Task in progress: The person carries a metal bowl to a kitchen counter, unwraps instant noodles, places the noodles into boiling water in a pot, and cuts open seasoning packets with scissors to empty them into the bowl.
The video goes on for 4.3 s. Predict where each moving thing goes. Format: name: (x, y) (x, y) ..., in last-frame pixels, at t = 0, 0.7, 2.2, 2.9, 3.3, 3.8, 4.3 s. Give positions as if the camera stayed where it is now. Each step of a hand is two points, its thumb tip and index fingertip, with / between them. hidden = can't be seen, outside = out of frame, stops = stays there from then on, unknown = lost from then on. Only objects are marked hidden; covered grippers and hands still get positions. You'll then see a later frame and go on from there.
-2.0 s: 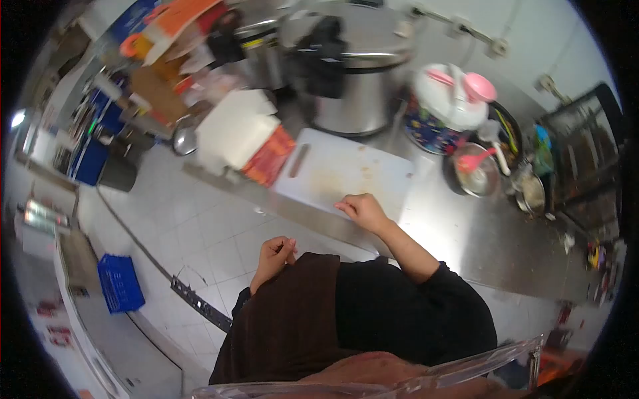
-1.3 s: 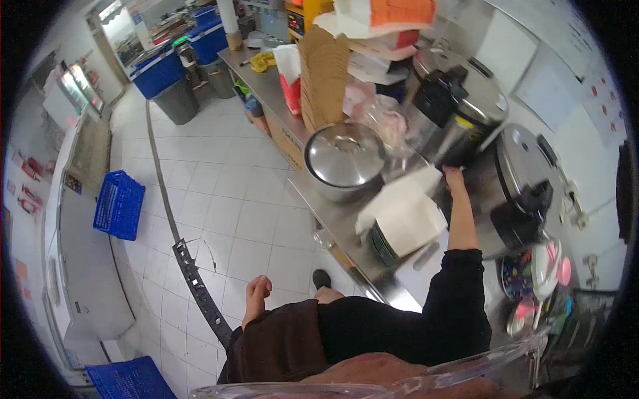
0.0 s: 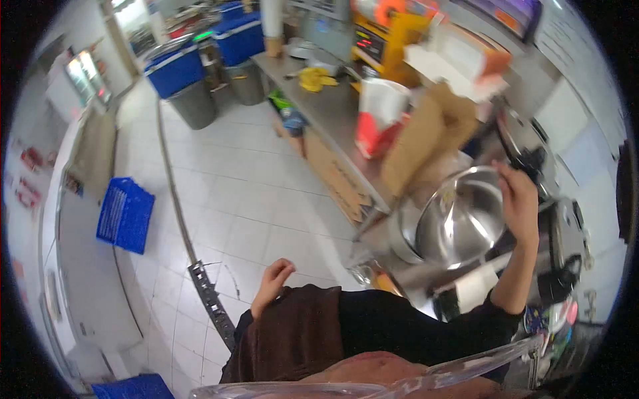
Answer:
steel mixing bowl: (462, 216) (168, 144) (103, 87) (114, 62) (120, 55) (133, 41) (146, 29)
left hand: (292, 269)/(293, 271) (155, 152)/(153, 141) (96, 90)/(100, 91) (111, 61)/(113, 62) (117, 54)/(120, 54) (131, 39)/(133, 40) (144, 27)/(146, 28)
right hand: (502, 183)/(497, 167) (185, 120)/(184, 126) (104, 81)/(104, 86) (118, 57)/(117, 61) (123, 51)/(122, 54) (138, 38)/(138, 40) (150, 26)/(149, 29)

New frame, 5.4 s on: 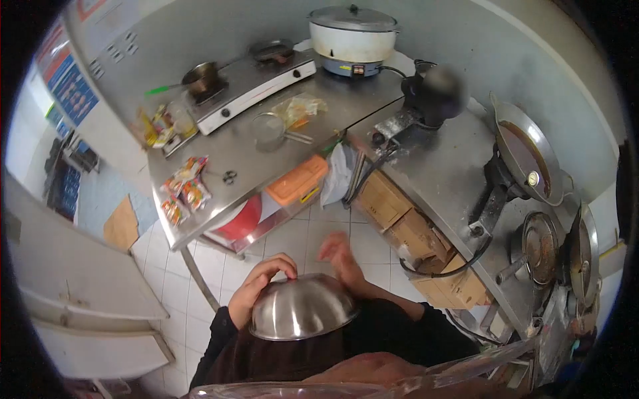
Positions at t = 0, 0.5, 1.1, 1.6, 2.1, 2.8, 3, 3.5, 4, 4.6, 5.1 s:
steel mixing bowl: (303, 307) (295, 189) (338, 172) (360, 233) (348, 284) (281, 278) (248, 286) (197, 278) (199, 256) (280, 193) (296, 179)
left hand: (264, 278)/(292, 278) (274, 132)/(287, 144) (355, 129)/(355, 144) (389, 185)/(386, 202) (375, 229)/(374, 240) (276, 225)/(300, 240) (226, 231)/(266, 250) (169, 224)/(196, 226) (160, 206)/(195, 200) (245, 134)/(272, 129) (260, 122)/(287, 125)
right hand: (343, 251)/(320, 252) (341, 144)/(320, 155) (389, 156)/(369, 154) (419, 238)/(397, 230) (420, 305)/(404, 287) (320, 305)/(318, 279) (278, 301)/(262, 285) (205, 257)/(200, 255) (214, 214)/(203, 221) (319, 145)/(301, 153) (339, 123)/(313, 142)

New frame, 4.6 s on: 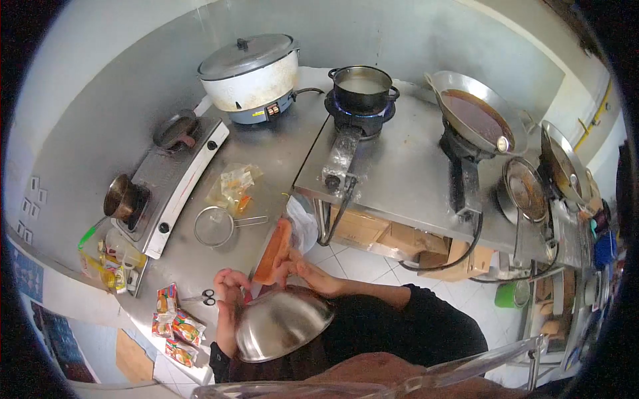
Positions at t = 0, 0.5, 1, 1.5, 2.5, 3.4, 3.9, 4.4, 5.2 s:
steel mixing bowl: (284, 323) (292, 304) (273, 319) (242, 341) (221, 276) (204, 259) stops
instant noodle packet: (167, 299) (167, 299) (167, 299) (167, 299) (167, 299) (165, 296) (164, 301) (212, 315) (206, 306)
left hand: (214, 304)/(233, 269) (221, 283)/(248, 258) (201, 309)/(227, 280) (177, 339)/(206, 321) (161, 330)/(161, 327) unknown
right hand: (302, 273)/(281, 279) (311, 238)/(288, 263) (270, 254)/(254, 267) (217, 286)/(213, 296) (232, 280)/(233, 274) (168, 317)/(163, 317) (161, 301)/(153, 295) (210, 317)/(187, 303) (209, 292)/(203, 292)

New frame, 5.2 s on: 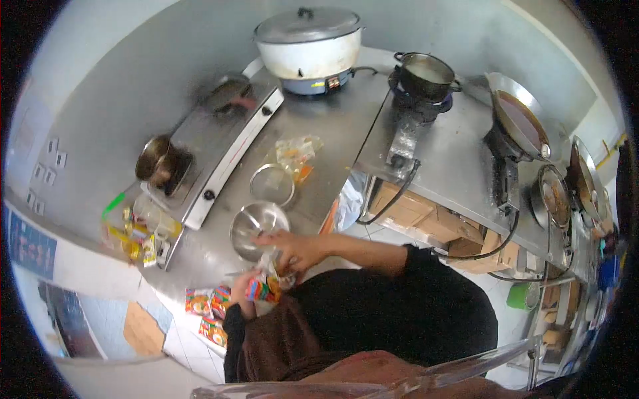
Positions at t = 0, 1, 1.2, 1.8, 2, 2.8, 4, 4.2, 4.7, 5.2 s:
instant noodle packet: (266, 283) (282, 284) (281, 284) (267, 309) (262, 319) (258, 328) (261, 287) stops
instant noodle packet: (222, 300) (222, 300) (222, 300) (222, 300) (222, 300) (222, 300) (209, 310) (201, 321) (226, 309) (215, 324)
dark oil and sauce sachet: hidden hidden hidden hidden (250, 275) (214, 258) stops
left hand: (254, 270)/(261, 269) (281, 307)/(281, 274) (281, 307)/(280, 278) (278, 327)/(259, 300) (274, 341)/(256, 319) (273, 345)/(252, 318) (227, 330)/(232, 322) (200, 334)/(206, 310) (209, 321)/(215, 301) (198, 336)/(197, 318)
right hand: (285, 269)/(279, 269) (295, 283)/(282, 284) (290, 281)/(280, 280) (269, 299)/(265, 300) (228, 278)/(227, 277) (249, 317)/(244, 322) (209, 304)/(208, 307) (207, 314)/(202, 318) (243, 312)/(219, 296) (218, 284)/(223, 281)

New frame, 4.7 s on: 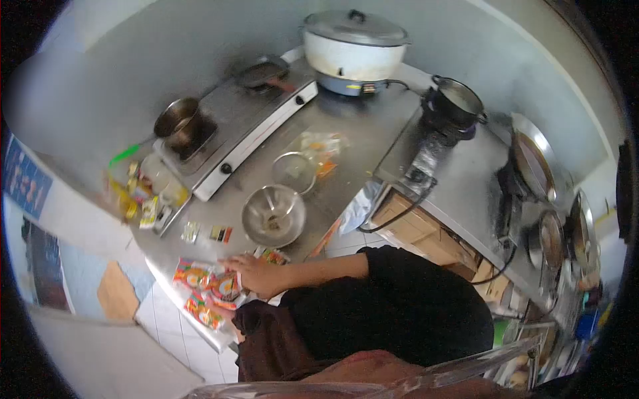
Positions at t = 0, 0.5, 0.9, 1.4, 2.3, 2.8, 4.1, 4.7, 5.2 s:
instant noodle packet: (226, 287) (208, 301) (218, 303) (225, 277) stops
instant noodle packet: (194, 274) (194, 274) (194, 274) (196, 273) (234, 287) (264, 307) (259, 326) (261, 321) (265, 323)
bunch of silver and sauce sachets: hidden (222, 262) (233, 233) stops
left hand: (205, 297)/(214, 277) (189, 312)/(191, 292) (200, 311)/(200, 293) (189, 285)/(179, 271) (232, 315)/(227, 268) (268, 327)/(257, 298) (264, 345)/(248, 310) (266, 340)/(248, 308) (266, 342)/(251, 313)
right hand: (249, 294)/(226, 272) (226, 259)/(231, 258) (223, 276)/(210, 255) (245, 280)/(230, 281) (231, 288)/(215, 269) (267, 309)/(249, 309) (249, 332)/(248, 322) (254, 325)/(248, 319) (258, 317)/(250, 321)

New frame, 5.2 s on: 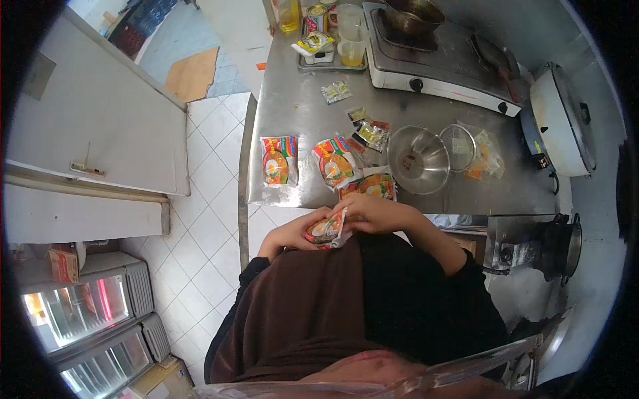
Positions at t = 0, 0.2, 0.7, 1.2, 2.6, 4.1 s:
instant noodle packet: (329, 229) (330, 227) (331, 182) (323, 178) hidden (318, 157)
instant noodle packet: (280, 162) (280, 162) (280, 162) (280, 152) (461, 180) (422, 189)
silver seasoning sachet: hidden hidden (391, 126) (406, 118) stops
left hand: (324, 252)/(338, 216) (320, 250)/(336, 214) (327, 196)/(315, 157) (282, 153)/(267, 140) (425, 176)/(424, 153) (378, 147)/(390, 151)
right hand: (347, 229)/(336, 224) (349, 215)/(341, 210) (390, 148)/(393, 140) (332, 208)/(323, 204) (430, 208)/(432, 190) (423, 200)/(426, 186)

